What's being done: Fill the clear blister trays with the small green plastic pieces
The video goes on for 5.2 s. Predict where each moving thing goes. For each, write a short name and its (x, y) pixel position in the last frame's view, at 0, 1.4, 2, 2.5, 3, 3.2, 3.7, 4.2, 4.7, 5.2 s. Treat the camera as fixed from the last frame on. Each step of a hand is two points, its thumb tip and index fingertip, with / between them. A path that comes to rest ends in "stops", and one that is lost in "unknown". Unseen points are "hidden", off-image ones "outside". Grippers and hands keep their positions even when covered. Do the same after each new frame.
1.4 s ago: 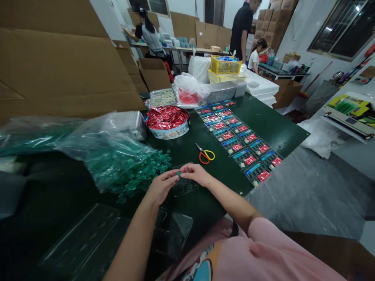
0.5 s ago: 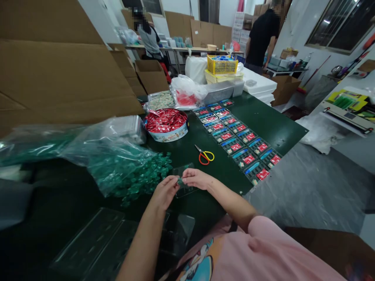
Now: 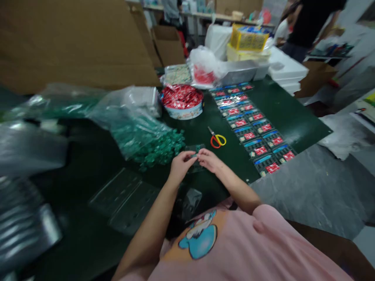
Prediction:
small green plastic piece: hidden hidden (174, 156) (187, 157) (187, 159) (187, 159) (189, 159) (189, 160) (191, 158) (192, 157)
left hand: (198, 158)/(196, 155) (201, 164)/(202, 162) (174, 159)/(173, 156) (186, 158)/(184, 156) (188, 161)/(187, 157) (189, 161)/(189, 157) (193, 160)/(190, 157) stops
right hand: (196, 157)/(200, 156) (191, 152)/(187, 151) (177, 157)/(178, 158) (188, 159)/(185, 155) (188, 161)/(188, 156) (188, 162)/(188, 157) (190, 161)/(191, 157) (189, 159)/(192, 159) (190, 159)/(193, 159) (193, 159)/(194, 158)

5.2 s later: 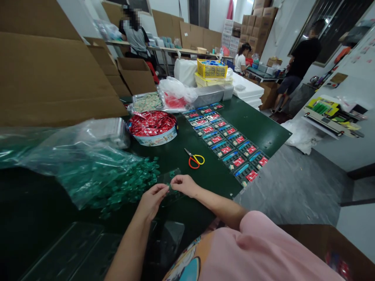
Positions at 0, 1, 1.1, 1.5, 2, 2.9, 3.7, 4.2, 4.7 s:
right hand: (171, 188)/(171, 187) (170, 185)/(169, 185) (169, 187)/(169, 188) (170, 186)/(171, 186) (171, 183)/(172, 184) (170, 183)/(173, 185) (187, 177)/(188, 176) (177, 187)/(176, 179) (173, 188)/(171, 188)

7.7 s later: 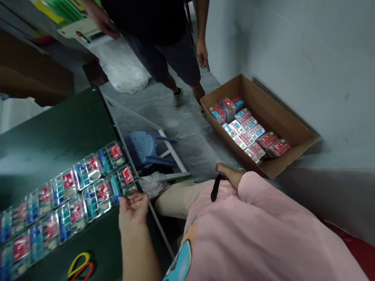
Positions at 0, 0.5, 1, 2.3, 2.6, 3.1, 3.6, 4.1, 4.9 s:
small green plastic piece: (129, 197) (131, 189) (130, 200) outside outside outside outside outside outside
left hand: (120, 200)/(127, 194) (126, 192)/(131, 190) (122, 200)/(126, 201) outside outside outside outside outside outside

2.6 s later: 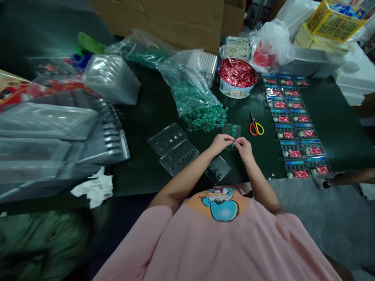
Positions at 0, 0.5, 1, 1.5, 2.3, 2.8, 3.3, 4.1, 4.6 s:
clear blister tray: (231, 135) (231, 135) (231, 135) (233, 133) (241, 132) stops
small green plastic piece: (234, 142) (234, 143) (234, 145) (238, 143) (244, 140) stops
small green plastic piece: hidden hidden hidden hidden (225, 131) (227, 136) (240, 134) (225, 141) (221, 146)
left hand: (232, 143)/(234, 141) (229, 144)/(235, 143) (232, 147)/(234, 146) (236, 145)/(239, 143) (224, 135)/(225, 130) (224, 139)/(223, 136) (222, 138)/(223, 134) (227, 144)/(227, 138) (222, 149)/(223, 143)
right hand: (235, 143)/(236, 143) (237, 144)/(235, 144) (236, 147)/(234, 145) (241, 145)/(239, 146) (229, 135)/(228, 129) (230, 136)/(229, 134) (239, 134)/(240, 133) (228, 143)/(226, 142) (222, 148)/(222, 146)

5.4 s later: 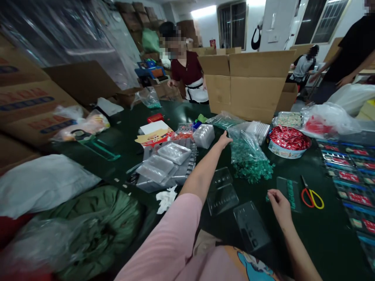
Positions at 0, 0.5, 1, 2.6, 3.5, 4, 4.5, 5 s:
small green plastic piece: (268, 197) (265, 190) (248, 191) (253, 205) (257, 208) (265, 209) (268, 209) (268, 212)
left hand: (234, 144)/(227, 133) (242, 152)/(241, 145) (249, 194)/(248, 186) (251, 205)/(252, 194) (261, 216)/(261, 206) unknown
right hand: (269, 195)/(268, 193) (264, 188)/(262, 187) (252, 193)/(249, 188) (255, 205)/(256, 207) (260, 209)/(260, 205) (269, 210)/(269, 207) (271, 210)/(271, 208) (271, 213)/(272, 210)

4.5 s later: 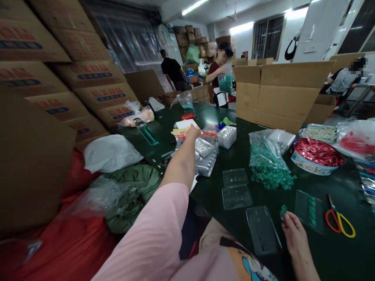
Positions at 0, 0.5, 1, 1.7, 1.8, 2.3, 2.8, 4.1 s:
clear blister tray: (263, 230) (263, 230) (263, 230) (263, 230) (263, 230) (263, 230) (265, 222) (271, 218)
small green plastic piece: (282, 214) (283, 217) (282, 219) (274, 207) (275, 203) (276, 204) hidden hidden
right hand: (286, 215)/(286, 214) (285, 218)/(287, 216) (285, 220)/(286, 218) (275, 208)/(276, 207) (277, 206)/(278, 205) (284, 209)/(283, 208) (279, 223)/(274, 219) (288, 210)/(282, 205)

